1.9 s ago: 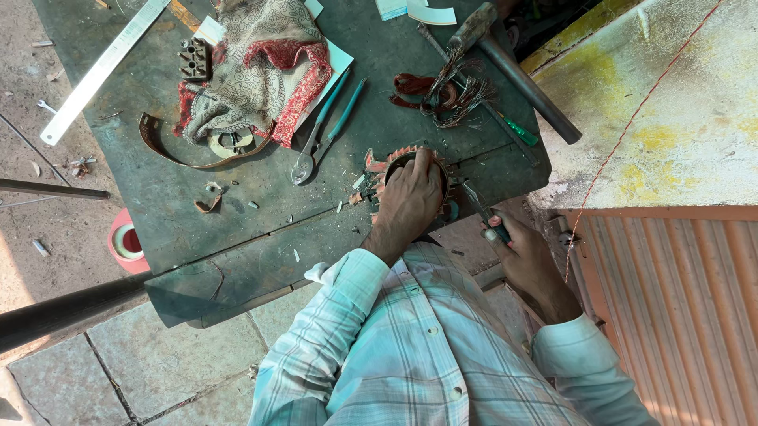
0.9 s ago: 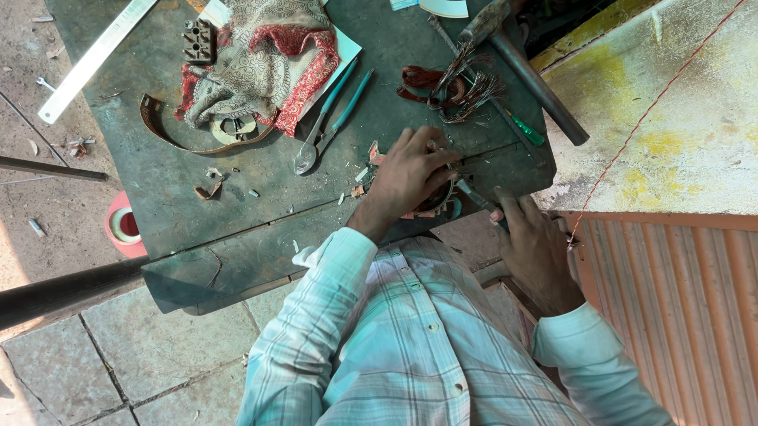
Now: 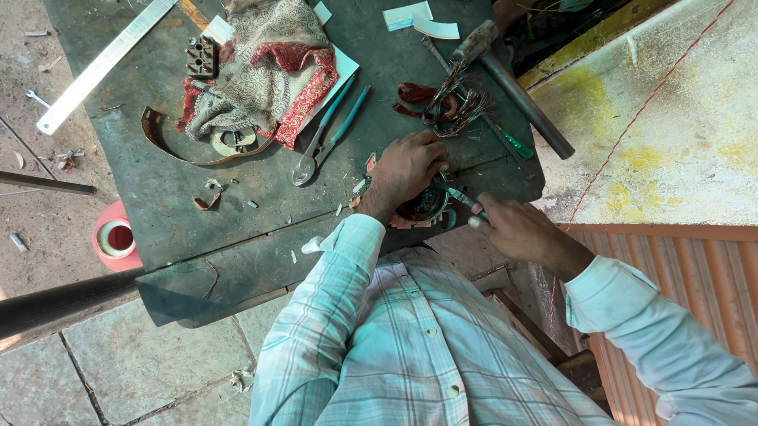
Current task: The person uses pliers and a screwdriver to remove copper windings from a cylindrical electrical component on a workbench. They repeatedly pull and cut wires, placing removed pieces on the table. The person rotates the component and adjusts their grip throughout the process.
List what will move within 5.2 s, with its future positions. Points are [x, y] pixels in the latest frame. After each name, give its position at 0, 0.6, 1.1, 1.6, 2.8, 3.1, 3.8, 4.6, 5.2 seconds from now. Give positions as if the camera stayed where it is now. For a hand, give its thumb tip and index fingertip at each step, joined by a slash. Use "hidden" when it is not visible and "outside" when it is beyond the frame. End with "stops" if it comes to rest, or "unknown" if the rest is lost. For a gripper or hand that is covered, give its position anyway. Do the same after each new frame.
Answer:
finned cylindrical motor stator: [417, 195] [416, 195] [427, 187] [421, 182] [407, 205] [399, 202] [406, 191] [392, 186] [404, 186]
red and black handled pliers: [467, 202] [492, 224] [498, 219] [486, 216] [525, 177] [523, 174] [500, 195] [497, 195] [506, 195]
left hand: [448, 166]/[439, 158] [445, 167]/[438, 157] [440, 185]/[431, 178] [432, 182]/[427, 175] [411, 210]/[407, 202] [408, 206]/[401, 200] [418, 194]/[407, 192] [406, 192]/[394, 185] [423, 190]/[408, 189]
right hand: [481, 225]/[487, 212] [486, 237]/[479, 230] [486, 229]/[482, 216] [476, 228]/[472, 216] [523, 190]/[513, 177] [523, 188]/[512, 175] [498, 207]/[492, 197] [495, 207]/[492, 200] [503, 207]/[496, 199]

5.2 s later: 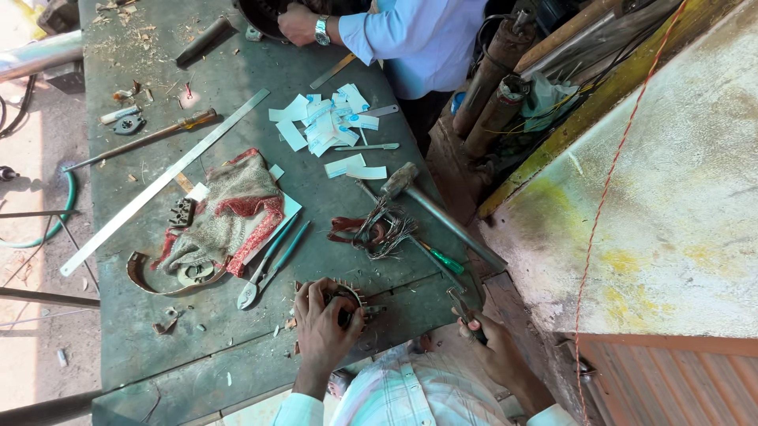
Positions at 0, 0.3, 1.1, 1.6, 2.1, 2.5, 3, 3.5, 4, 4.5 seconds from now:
left hand: [358, 313]/[346, 312] [353, 306]/[345, 301] [345, 302]/[340, 296] [358, 312]/[352, 300] [355, 311]/[351, 308] [341, 304]/[340, 298] [358, 309]/[362, 304] [359, 313]/[360, 301] [359, 308]/[364, 305] [277, 318]/[268, 310]

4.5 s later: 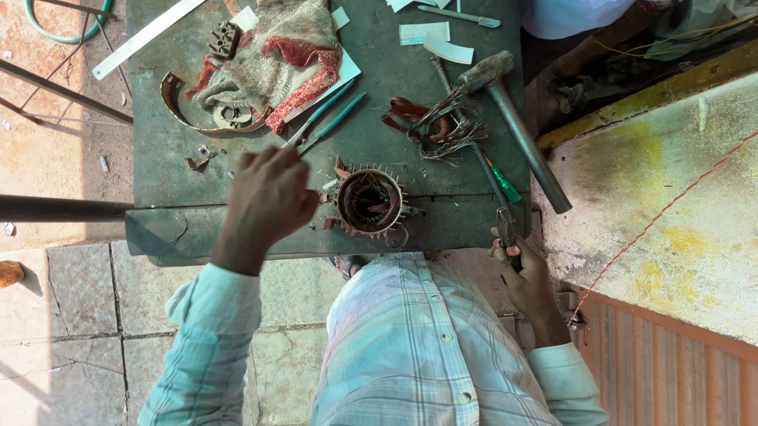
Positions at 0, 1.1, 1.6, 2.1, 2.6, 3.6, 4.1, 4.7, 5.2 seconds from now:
left hand: [306, 188]/[297, 177] [277, 200]/[249, 194] [396, 196]/[384, 192] [363, 212]/[375, 192] [375, 188]/[373, 186] [364, 229]/[361, 213] [354, 209]/[344, 207] [369, 194]/[354, 146] [347, 189]/[357, 143]

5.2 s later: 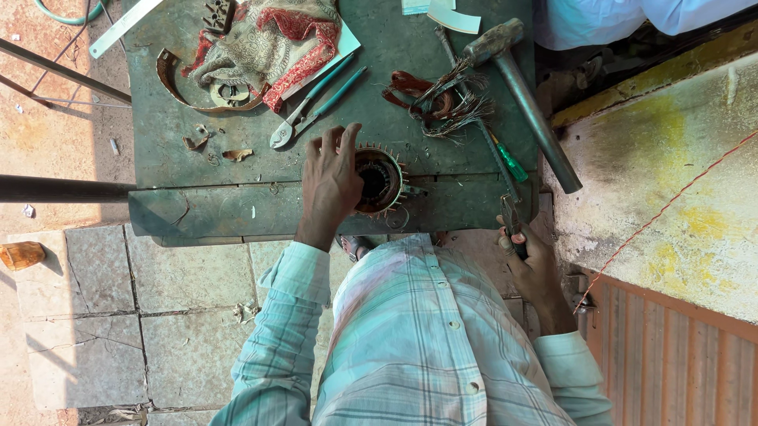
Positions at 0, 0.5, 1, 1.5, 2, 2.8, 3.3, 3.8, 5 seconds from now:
finned cylindrical motor stator: [373, 181] [373, 177] [373, 178] [367, 180] [368, 182] [382, 191] [410, 196] [417, 195] [424, 194]
red and black handled pliers: [514, 227] [513, 228] [512, 229] [510, 228] [474, 198] [472, 189] stops
left hand: [346, 173]/[355, 125] [351, 174]/[347, 127] [362, 164]/[346, 125] [344, 153]/[330, 136] [361, 207]/[326, 163] [358, 210]/[357, 136] [400, 198]/[413, 143] [407, 198]/[422, 146] [406, 200]/[426, 145]
right hand: [501, 238]/[502, 221] [501, 239]/[503, 224] [501, 241]/[501, 225] [500, 242]/[502, 228] [468, 219]/[479, 199] [426, 220]/[428, 205] [435, 247]/[435, 200] [435, 240]/[433, 201] [431, 251]/[430, 204]

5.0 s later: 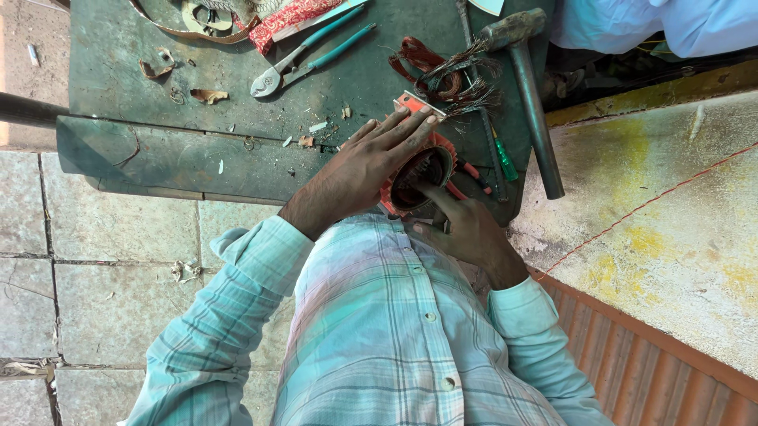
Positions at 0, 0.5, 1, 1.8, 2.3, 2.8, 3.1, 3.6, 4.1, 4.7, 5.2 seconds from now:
finned cylindrical motor stator: [418, 173] [414, 171] [412, 168] [390, 150] [384, 143] [385, 148] [387, 147] [387, 148] [383, 147] [385, 148] [369, 148]
left hand: [399, 177]/[436, 118] [403, 185]/[428, 114] [389, 174]/[422, 108] [360, 157]/[380, 80] [389, 183]/[376, 77] [388, 186]/[379, 80] [392, 186]/[383, 92] [391, 181]/[388, 99] [383, 175]/[385, 86] [390, 160]/[368, 84] [363, 141]/[368, 101]
right hand: [415, 234]/[420, 185] [460, 175]/[462, 156] [417, 207]/[437, 156] [412, 197]/[418, 147] [408, 187]/[452, 124] [405, 191]/[437, 132] [404, 191]/[425, 146] [402, 195]/[422, 151] [398, 196]/[421, 153] [395, 198]/[418, 158] [376, 205]/[398, 170]

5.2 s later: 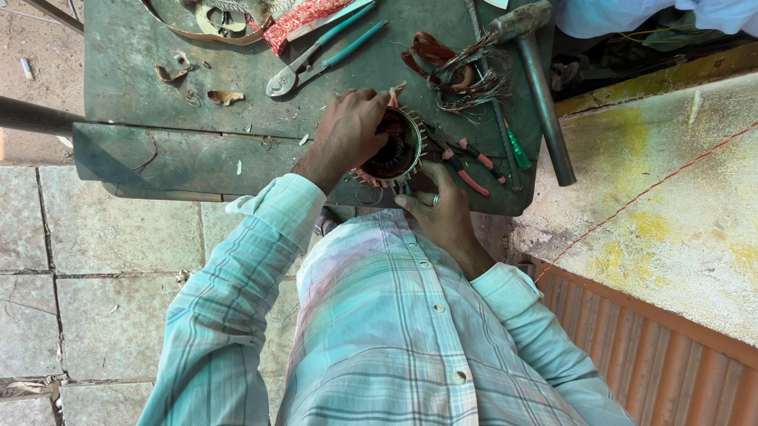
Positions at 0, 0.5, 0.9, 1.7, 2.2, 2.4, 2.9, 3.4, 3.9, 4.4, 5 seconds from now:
finned cylindrical motor stator: [388, 144] [373, 141] [383, 147] [381, 150] [388, 152] [384, 154] [380, 150] [377, 145] stops
left hand: [382, 138]/[386, 99] [336, 142]/[335, 87] [318, 157]/[320, 121] [366, 180]/[365, 157] [391, 196]/[387, 178] [390, 199]/[384, 176] [370, 198]/[373, 171] [346, 175]/[346, 152] [361, 204]/[373, 177] [360, 200]/[374, 179] [346, 193]/[369, 173]
right hand: [398, 199]/[417, 165] [397, 179]/[420, 144] [385, 180]/[412, 152] [421, 162]/[421, 139] [412, 168]/[418, 155] [411, 170]/[416, 154] [409, 166]/[409, 153] [412, 170]/[402, 162] [405, 173]/[403, 162] [387, 164]/[385, 129] [383, 177]/[370, 165]

